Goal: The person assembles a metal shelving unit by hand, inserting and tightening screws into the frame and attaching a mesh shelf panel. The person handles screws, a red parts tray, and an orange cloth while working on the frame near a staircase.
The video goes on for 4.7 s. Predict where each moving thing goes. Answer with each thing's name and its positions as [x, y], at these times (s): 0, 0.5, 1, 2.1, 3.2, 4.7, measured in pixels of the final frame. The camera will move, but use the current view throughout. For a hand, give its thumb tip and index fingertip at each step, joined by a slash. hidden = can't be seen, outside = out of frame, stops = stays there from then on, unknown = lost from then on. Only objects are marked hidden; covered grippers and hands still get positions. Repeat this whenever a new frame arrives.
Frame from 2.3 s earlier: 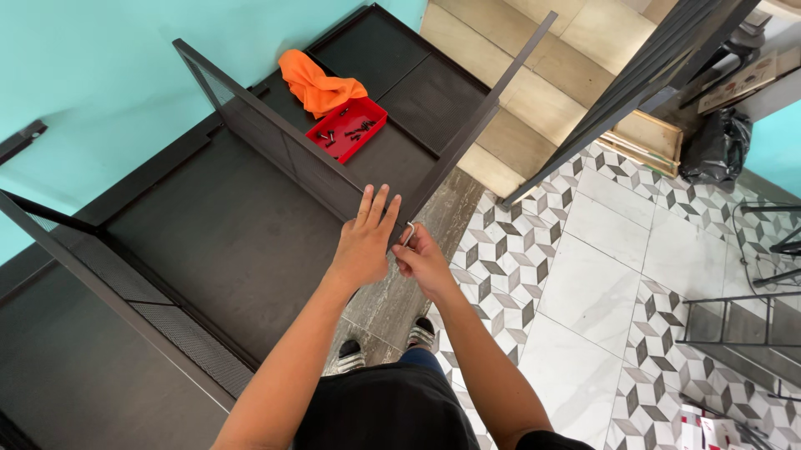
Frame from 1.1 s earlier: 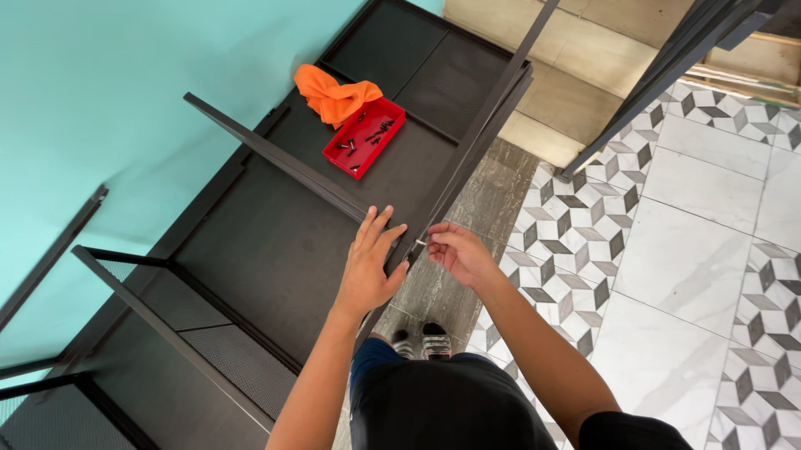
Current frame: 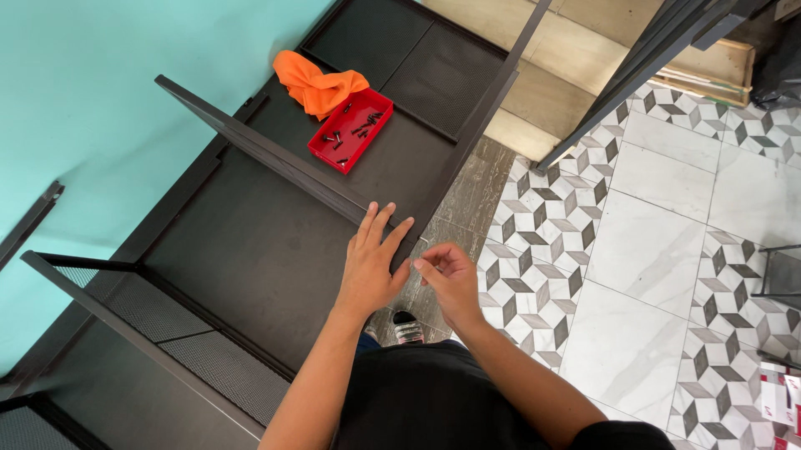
left hand: [409, 265]/[409, 221] [402, 278]/[413, 227] stops
right hand: [419, 263]/[430, 254] [414, 270]/[422, 267] [424, 246]/[430, 242] [432, 255]/[432, 250] [431, 245]/[435, 240] [419, 265]/[421, 262]

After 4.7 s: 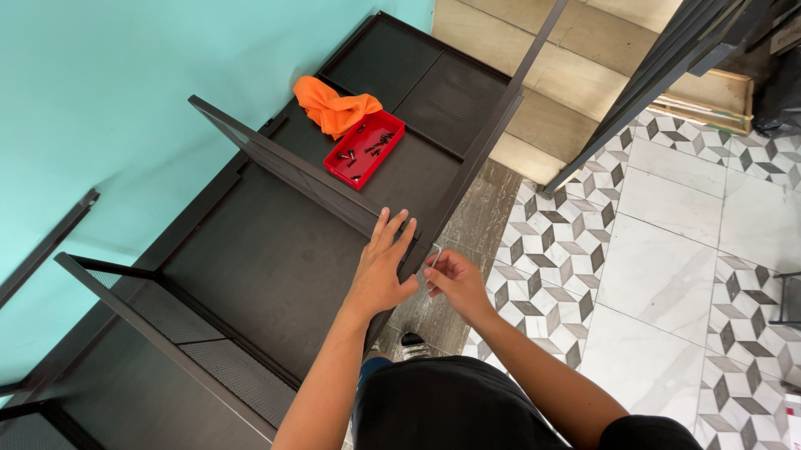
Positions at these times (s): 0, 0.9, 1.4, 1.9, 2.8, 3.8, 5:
right hand: [426, 269]/[428, 266] [452, 234]/[454, 215] [430, 279]/[432, 273] [427, 278]/[428, 266] [446, 239]/[450, 228] [437, 256]/[452, 243] [431, 266]/[435, 256]

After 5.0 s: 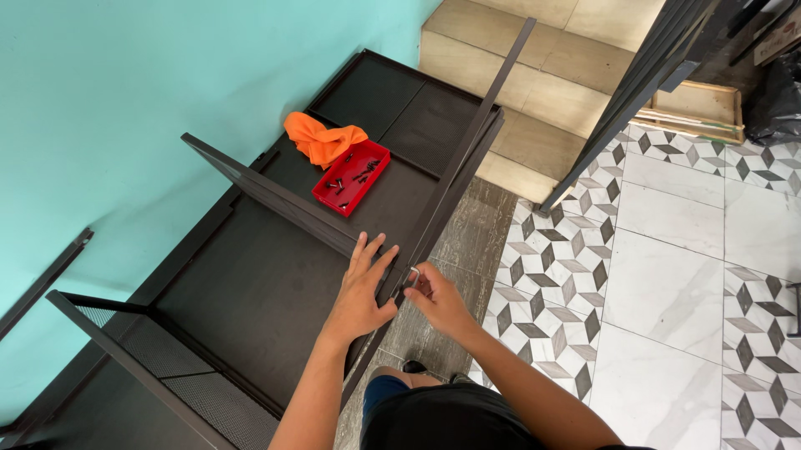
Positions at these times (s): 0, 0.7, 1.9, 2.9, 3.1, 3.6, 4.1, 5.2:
right hand: [406, 292]/[410, 281] [426, 267]/[421, 270] [411, 292]/[412, 290] [430, 262]/[423, 255] [433, 264]/[425, 249] [426, 271]/[427, 257] [426, 273]/[425, 265] [418, 281]/[417, 279]

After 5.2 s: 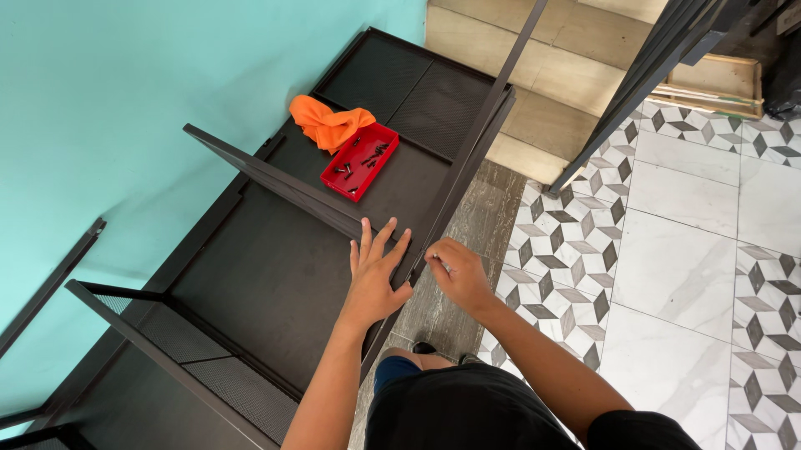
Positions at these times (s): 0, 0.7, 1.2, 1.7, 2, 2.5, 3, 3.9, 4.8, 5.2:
right hand: [432, 260]/[431, 258] [432, 260]/[434, 247] [423, 266]/[423, 267] [436, 253]/[429, 244] [443, 244]/[443, 232] [419, 283]/[417, 273] [422, 273]/[429, 262] [440, 241]/[435, 231] [418, 278]/[415, 268] [418, 279]/[425, 270]

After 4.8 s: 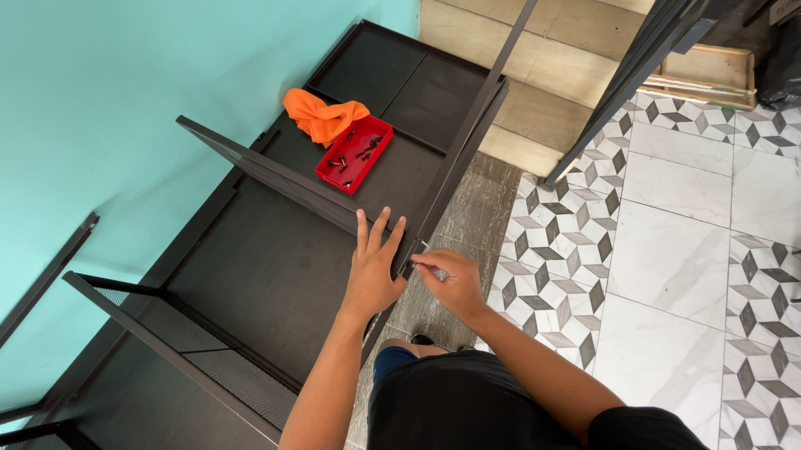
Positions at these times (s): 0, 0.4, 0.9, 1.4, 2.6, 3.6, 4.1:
small silver hex key: [424, 247] [425, 247] [427, 240] [428, 239] [433, 232] [424, 241] [424, 236]
right hand: [417, 267]/[414, 257] [416, 268]/[424, 259] [436, 240]/[432, 231] [431, 236]/[431, 227] [439, 235]/[434, 225] [427, 256]/[426, 246] [425, 251]/[434, 236]

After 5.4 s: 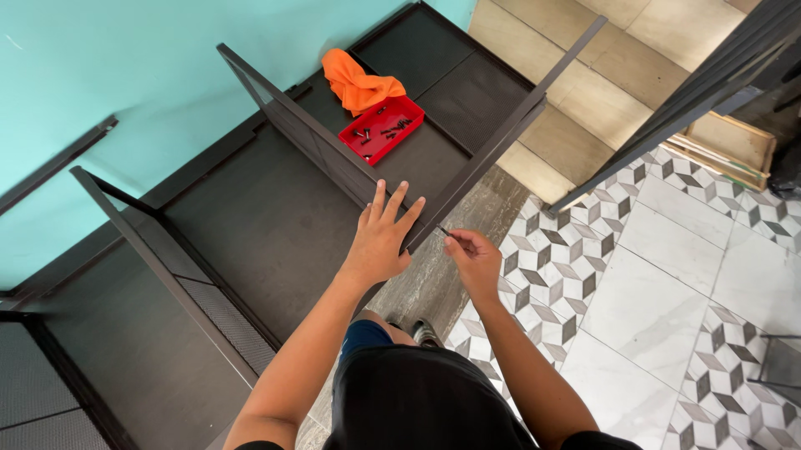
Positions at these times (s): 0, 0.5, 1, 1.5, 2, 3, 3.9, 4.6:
small silver hex key: [456, 239] [455, 249] hidden hidden hidden hidden [503, 141] [464, 233]
small black screw: [444, 231] [445, 242] [454, 285] [456, 343] [495, 311] hidden hidden hidden
left hand: [401, 251]/[421, 200] [413, 256]/[419, 205] [434, 322]/[432, 292] [451, 351]/[452, 337] [485, 310]/[486, 306] [421, 118]/[423, 107] [423, 127]/[423, 113] [407, 254]/[411, 198]
right hand: [449, 240]/[450, 233] [452, 252]/[452, 244] [461, 297]/[458, 287] [467, 353]/[463, 340] [506, 317]/[501, 306] [515, 143]/[510, 134] [512, 141]/[508, 133] [469, 239]/[468, 232]

